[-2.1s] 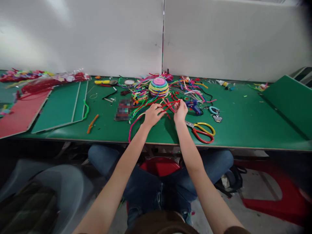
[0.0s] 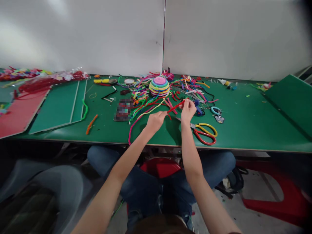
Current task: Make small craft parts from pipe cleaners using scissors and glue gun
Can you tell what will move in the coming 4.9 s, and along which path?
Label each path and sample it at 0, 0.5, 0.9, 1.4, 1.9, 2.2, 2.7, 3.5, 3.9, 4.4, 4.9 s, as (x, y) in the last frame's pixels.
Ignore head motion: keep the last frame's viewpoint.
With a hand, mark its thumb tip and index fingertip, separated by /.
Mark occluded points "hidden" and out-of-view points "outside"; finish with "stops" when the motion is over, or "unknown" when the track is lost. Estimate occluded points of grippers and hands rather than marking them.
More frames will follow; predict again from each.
folded red pipe cleaner: (175, 108) (171, 125) (165, 125) (165, 127) (165, 126) (165, 129) (161, 131) (160, 130) (160, 131) (164, 131) (165, 130)
curved red pipe cleaner: (170, 118) (170, 118) (170, 118) (162, 113) (148, 116) stops
left hand: (166, 118)/(167, 116) (163, 136)/(162, 136) (159, 128)/(157, 129) (163, 121)/(163, 115) (164, 131)/(161, 130) (161, 134)/(160, 135) (152, 138)/(155, 136) (166, 143)/(158, 131) (166, 144)/(159, 131) (166, 144)/(159, 132) (168, 142)/(160, 131)
right hand: (188, 100)/(184, 102) (182, 118)/(179, 118) (187, 122)/(187, 119) (161, 137)/(163, 124) (169, 131)/(162, 126) (169, 126)/(167, 127) (168, 127)/(170, 128) (166, 130)/(165, 130) (161, 131)/(162, 131) (171, 128)/(171, 128) (177, 132)/(171, 126)

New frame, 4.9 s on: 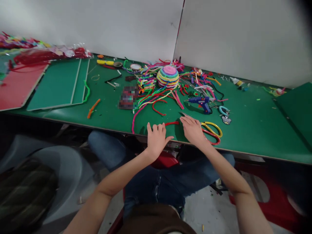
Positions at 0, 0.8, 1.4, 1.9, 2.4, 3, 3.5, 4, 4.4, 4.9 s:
pale yellow pipe cleaner: (153, 101) (150, 101) (184, 87) (173, 121) (173, 122) (172, 133) (172, 133) (171, 132) (172, 132) (169, 130)
left hand: (172, 136)/(165, 124) (169, 132)/(164, 120) (165, 125)/(165, 116) (163, 99)/(166, 96) unknown
right hand: (182, 127)/(176, 120) (153, 105)/(151, 104) (188, 89)/(186, 88) (181, 128)/(177, 126) (174, 119)/(173, 119) (174, 132)/(173, 130) (182, 128)/(183, 128) (182, 130)/(183, 130) (183, 129)/(184, 129) (180, 128)/(181, 128)

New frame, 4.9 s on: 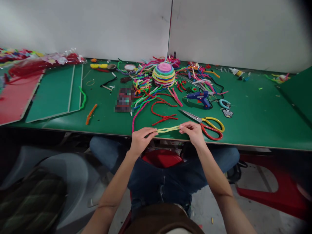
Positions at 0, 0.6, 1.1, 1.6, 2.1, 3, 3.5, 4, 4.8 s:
pale yellow pipe cleaner: (169, 129) (168, 126) (167, 126) (170, 128) (171, 128) (174, 133) (172, 129) (172, 123) (159, 114)
red and yellow handled scissors: (205, 124) (205, 124) (205, 124) (205, 124) (205, 124) (205, 124) (205, 124) (205, 123) (201, 129)
left hand: (157, 133)/(158, 131) (157, 130)/(158, 130) (158, 130)/(159, 126) (166, 132)/(162, 131) (164, 132)/(164, 132) (167, 137)/(166, 137) (166, 133)/(169, 131) (171, 125)/(171, 132) (158, 117)/(161, 124)
right hand: (179, 127)/(180, 126) (178, 124)/(179, 123) (176, 123)/(177, 123) (174, 126)/(175, 125) (178, 133)/(178, 125) (180, 132)/(179, 131) (175, 131)/(174, 130) (206, 127)/(208, 120) (200, 139)/(194, 124)

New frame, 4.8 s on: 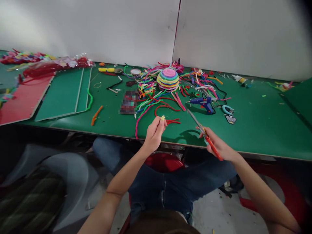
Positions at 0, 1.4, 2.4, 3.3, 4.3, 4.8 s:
pale yellow pipe cleaner: (163, 118) (169, 126) (171, 125) stops
red and yellow handled scissors: (205, 135) (195, 142) (216, 131) (221, 133) stops
left hand: (163, 121)/(165, 128) (169, 128)/(172, 135) (161, 132)/(161, 125) (121, 101)/(125, 93) (157, 116)/(161, 112) (139, 115)/(138, 117)
right hand: (203, 145)/(197, 129) (191, 148)/(197, 145) (211, 135)/(212, 130) (187, 127)/(187, 123) (177, 124)/(176, 119) (182, 125)/(180, 121)

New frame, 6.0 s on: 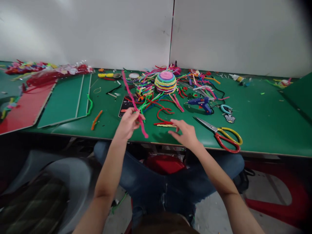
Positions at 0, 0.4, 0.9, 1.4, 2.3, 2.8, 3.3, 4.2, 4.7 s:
bright pink pipe cleaner: (135, 106) (150, 131) (154, 149) (169, 146) (172, 148) (169, 146) (177, 140) stops
left hand: (139, 112)/(138, 112) (152, 131)/(153, 132) (150, 136)/(156, 139) (165, 149)/(168, 148) (166, 153)/(169, 153) (164, 153)/(163, 145) (167, 142)/(171, 138) (167, 145)/(166, 145) (165, 145)/(165, 143)
right hand: (170, 131)/(169, 122) (168, 158)/(160, 157) (181, 146)/(172, 150) (176, 137)/(175, 137) (176, 140)/(174, 138) (183, 135)/(183, 139) (195, 133)/(193, 139) stops

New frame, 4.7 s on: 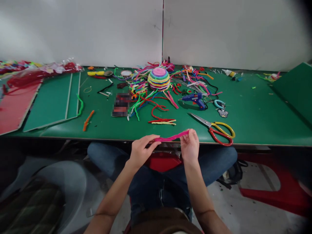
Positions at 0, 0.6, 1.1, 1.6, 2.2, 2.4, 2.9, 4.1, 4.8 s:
curved red pipe cleaner: (152, 110) (152, 110) (152, 110) (152, 110) (152, 110) (152, 110) (152, 110) (159, 118) (158, 103)
bright pink pipe cleaner: (171, 138) (174, 140) (174, 138) (171, 138) (166, 128) (165, 126) (164, 126) (166, 129) (166, 129)
left hand: (159, 142)/(160, 140) (166, 149)/(165, 150) (164, 145)/(165, 141) (158, 145)/(160, 142) (152, 129)/(155, 129) (153, 125)/(154, 125) (154, 125)/(155, 124) (159, 118)/(161, 116) (141, 106)/(141, 106)
right hand: (190, 129)/(189, 134) (186, 131)/(186, 138) (185, 131)/(185, 137) (184, 132)/(184, 137) (179, 127)/(181, 131) (178, 125)/(180, 129) (178, 124)/(178, 122) (180, 128)/(176, 128) (177, 128)/(174, 123)

